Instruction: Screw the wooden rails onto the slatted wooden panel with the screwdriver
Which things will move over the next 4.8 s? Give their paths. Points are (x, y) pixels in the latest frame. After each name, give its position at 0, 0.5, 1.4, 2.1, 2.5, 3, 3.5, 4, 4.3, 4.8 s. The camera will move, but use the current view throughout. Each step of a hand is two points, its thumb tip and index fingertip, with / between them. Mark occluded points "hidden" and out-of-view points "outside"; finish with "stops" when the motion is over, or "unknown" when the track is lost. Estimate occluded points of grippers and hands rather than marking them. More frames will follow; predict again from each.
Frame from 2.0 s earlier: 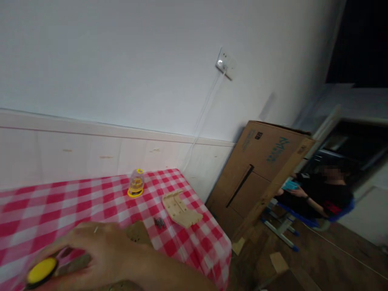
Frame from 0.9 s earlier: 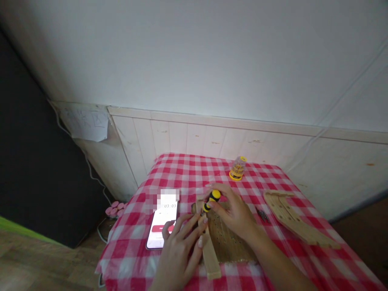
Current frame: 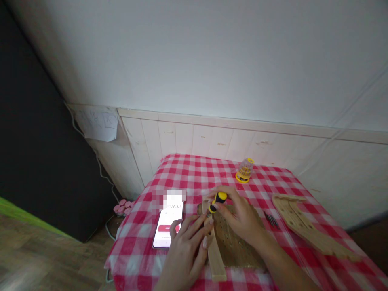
right hand: (214, 200)/(209, 193) (215, 199)/(204, 188) (217, 203)/(208, 196) (212, 200)/(212, 192) (216, 204)/(204, 181) (212, 202)/(213, 195) (216, 203)/(204, 194) (214, 198)/(212, 186) (212, 201)/(205, 185) (214, 202)/(205, 186)

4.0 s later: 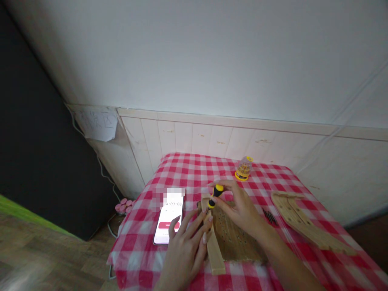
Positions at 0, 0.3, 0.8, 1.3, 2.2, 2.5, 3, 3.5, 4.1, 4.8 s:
right hand: (213, 195)/(211, 184) (211, 198)/(205, 183) (213, 199)/(204, 184) (213, 199)/(212, 191) (215, 201)/(204, 182) (212, 200)/(207, 191) (213, 199)/(207, 192) (214, 198)/(208, 190) (214, 203)/(200, 188) (212, 199)/(212, 194)

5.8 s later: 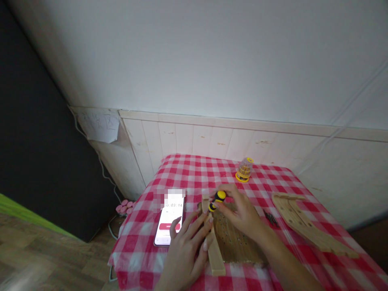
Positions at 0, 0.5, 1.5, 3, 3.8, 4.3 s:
right hand: (214, 200)/(213, 191) (217, 200)/(207, 188) (213, 203)/(204, 192) (214, 199)/(209, 195) (212, 202)/(200, 190) (210, 204)/(211, 197)

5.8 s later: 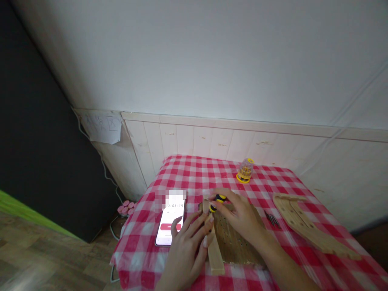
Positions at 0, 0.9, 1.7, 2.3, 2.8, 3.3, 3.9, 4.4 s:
right hand: (212, 200)/(209, 193) (210, 201)/(208, 195) (217, 198)/(204, 189) (211, 201)/(212, 197) (216, 203)/(202, 189) (213, 202)/(206, 193) (213, 196)/(210, 189) (217, 200)/(203, 185)

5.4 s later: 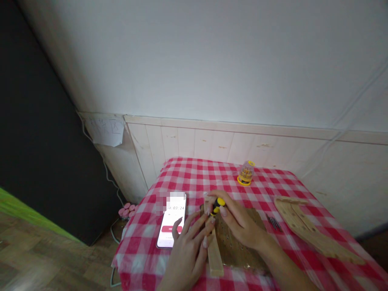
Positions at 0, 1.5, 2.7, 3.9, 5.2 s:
yellow and black screwdriver: (217, 207) (215, 207) (216, 208) (218, 207) (205, 215)
right hand: (217, 206)/(205, 193) (214, 202)/(209, 196) (211, 207)/(213, 199) (213, 202)/(213, 200) (215, 207)/(201, 204)

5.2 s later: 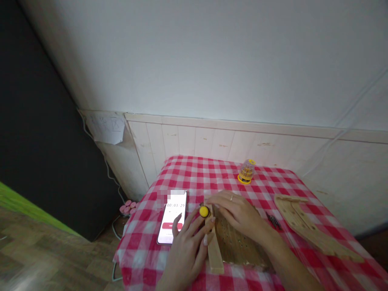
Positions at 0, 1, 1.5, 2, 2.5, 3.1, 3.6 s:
yellow and black screwdriver: (205, 213) (213, 204) (211, 205) (215, 206) (215, 207) (214, 205) (217, 204)
right hand: (215, 205)/(201, 202) (216, 199)/(207, 189) (216, 200)/(203, 190) (213, 202)/(212, 195) (213, 203)/(206, 198) (216, 202)/(207, 192) (214, 200)/(211, 197)

